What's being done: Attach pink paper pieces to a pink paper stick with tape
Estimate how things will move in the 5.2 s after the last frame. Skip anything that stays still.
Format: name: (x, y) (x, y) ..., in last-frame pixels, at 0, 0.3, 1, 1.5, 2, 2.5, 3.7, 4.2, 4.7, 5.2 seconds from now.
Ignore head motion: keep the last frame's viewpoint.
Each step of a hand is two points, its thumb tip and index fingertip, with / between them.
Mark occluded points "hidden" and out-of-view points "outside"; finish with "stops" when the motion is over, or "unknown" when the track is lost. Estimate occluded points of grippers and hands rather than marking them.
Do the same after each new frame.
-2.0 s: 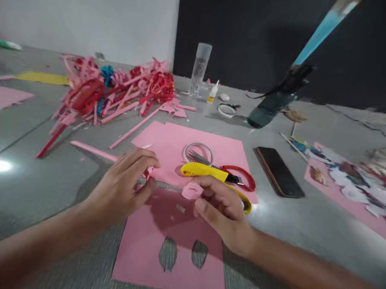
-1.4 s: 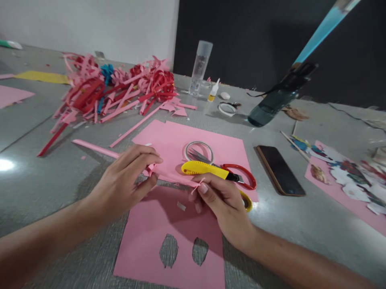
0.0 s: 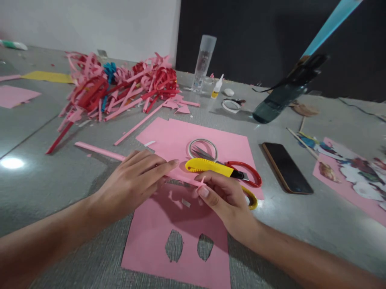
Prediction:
pink paper stick: (122, 158) (129, 160) (126, 158) (129, 162) (150, 170) (169, 180) (165, 175) (165, 178) (128, 164) (121, 168)
small pink paper petal: (201, 184) (205, 184) (204, 182) (201, 188) (199, 182) (197, 190) (189, 186) (189, 190) (187, 189) (187, 185)
left hand: (161, 173)/(178, 163) (163, 177)/(181, 164) (160, 173)/(176, 163) (160, 178)/(181, 169) (165, 172)/(169, 156) (177, 189)/(184, 167) (175, 184)/(165, 178) (171, 181)/(167, 180) (169, 185)/(175, 178) (168, 181)/(178, 175)
right hand: (196, 186)/(198, 197) (192, 187)/(199, 197) (203, 184)/(199, 195) (200, 182)/(200, 198) (204, 177)/(200, 194) (194, 185)/(197, 198) (204, 191)/(203, 191) (195, 195)/(195, 199) (194, 195)/(194, 198) (196, 190)/(198, 195)

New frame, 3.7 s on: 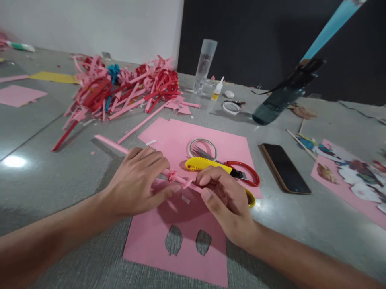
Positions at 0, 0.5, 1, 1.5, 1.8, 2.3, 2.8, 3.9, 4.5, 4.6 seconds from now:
pink paper stick: (165, 173) (166, 175) (130, 161) (123, 164) (119, 166) (125, 177) (124, 174) (118, 172) (116, 166) (115, 166)
small pink paper petal: (189, 182) (188, 187) (186, 186) (187, 183) (187, 183) (186, 189) (186, 187) (186, 190) (182, 179) (181, 179)
left hand: (175, 182)/(165, 176) (171, 178)/(167, 178) (169, 182)/(175, 176) (168, 178)/(178, 173) (168, 177)/(180, 171) (175, 185)/(183, 180) (173, 183)/(182, 177) (174, 187)/(178, 189) (169, 174)/(173, 172) (169, 175)/(173, 174)
right hand: (202, 187)/(201, 188) (195, 191)/(194, 195) (193, 192)/(193, 194) (195, 188)/(197, 191) (196, 186)/(193, 187) (193, 191)/(188, 195) (192, 191)/(191, 194) (194, 190)/(190, 192) (197, 183)/(194, 182) (198, 183)/(193, 181)

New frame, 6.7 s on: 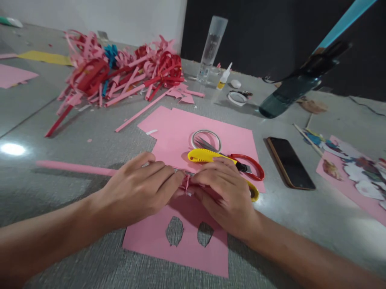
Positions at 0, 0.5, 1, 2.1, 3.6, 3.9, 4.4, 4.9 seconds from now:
pink paper stick: (115, 173) (114, 173) (116, 172) (117, 177) (105, 181) (107, 173) (110, 161) (122, 159)
small pink paper petal: (187, 182) (187, 182) (187, 183) (186, 183) (188, 186) (188, 183) (178, 170) hidden
left hand: (178, 181)/(177, 179) (183, 187)/(179, 178) (181, 186)/(182, 178) (176, 182)/(179, 183) (180, 191)/(182, 189) (176, 180)/(180, 182) (166, 166)/(172, 167) (179, 183)/(186, 175)
right hand: (192, 182)/(193, 186) (189, 183)/(191, 184) (192, 182)/(191, 186) (192, 182)/(189, 190) (193, 186)/(188, 189) (193, 183)/(190, 183) (200, 175)/(194, 170) (195, 183)/(194, 185)

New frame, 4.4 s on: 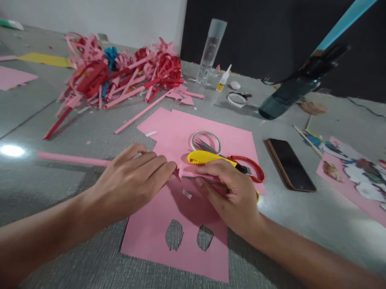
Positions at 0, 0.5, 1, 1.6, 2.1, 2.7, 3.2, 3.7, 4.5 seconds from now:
pink paper stick: (109, 164) (122, 162) (132, 146) (170, 177) (169, 181) (163, 184) (173, 191) (157, 169) (145, 159)
small pink paper petal: (178, 173) hidden hidden (172, 180) (171, 182) (167, 183) (171, 187) (165, 173) (155, 165)
left hand: (166, 169)/(172, 169) (178, 186)/(185, 178) (168, 181)/(183, 173) (171, 184)/(176, 175) (171, 188)/(175, 182) (161, 188)/(173, 185) (167, 184)/(175, 185) (161, 173)/(170, 169) (152, 139)/(159, 133)
right hand: (200, 177)/(193, 172) (195, 186)/(194, 188) (191, 197)/(190, 195) (203, 200)/(188, 202) (202, 204)/(189, 207) (197, 203)/(189, 191) (193, 199)/(186, 196) (184, 201)/(172, 191) (184, 197)/(180, 196)

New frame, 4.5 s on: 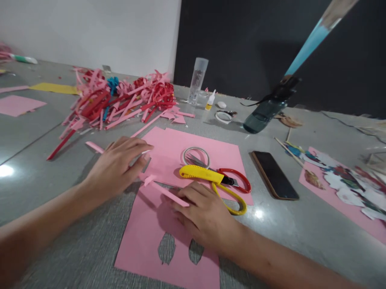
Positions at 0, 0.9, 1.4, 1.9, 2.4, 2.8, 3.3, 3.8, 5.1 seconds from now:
left hand: (147, 156)/(154, 150) (141, 153)/(143, 153) (158, 198)/(170, 201) (160, 200)/(168, 203) (164, 205)/(165, 212) (165, 212)/(170, 215) (165, 215)/(165, 223) (165, 221)/(169, 225) (152, 165)/(142, 169)
right hand: (176, 210)/(173, 209) (183, 205)/(176, 212) (183, 211)/(175, 210) (181, 212)/(175, 214) (196, 200)/(186, 209) (187, 211)/(180, 218) (187, 215)/(174, 217) (182, 228)/(170, 231) (207, 216)/(197, 230)

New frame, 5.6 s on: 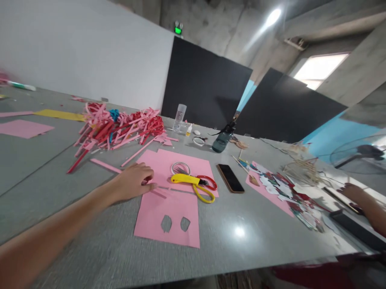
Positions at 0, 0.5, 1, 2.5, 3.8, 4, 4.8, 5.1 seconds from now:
pink paper stick: (122, 172) (121, 166) (140, 173) (150, 196) stops
thin white tape roll: (180, 169) (180, 169) (179, 168) (175, 173) (169, 178) stops
left hand: (155, 184)/(148, 184) (151, 175)/(149, 180) (150, 172)/(149, 177) (166, 190)/(172, 173) (164, 186)/(171, 179) (166, 187)/(168, 180) (164, 185)/(165, 180) (164, 185)/(164, 181)

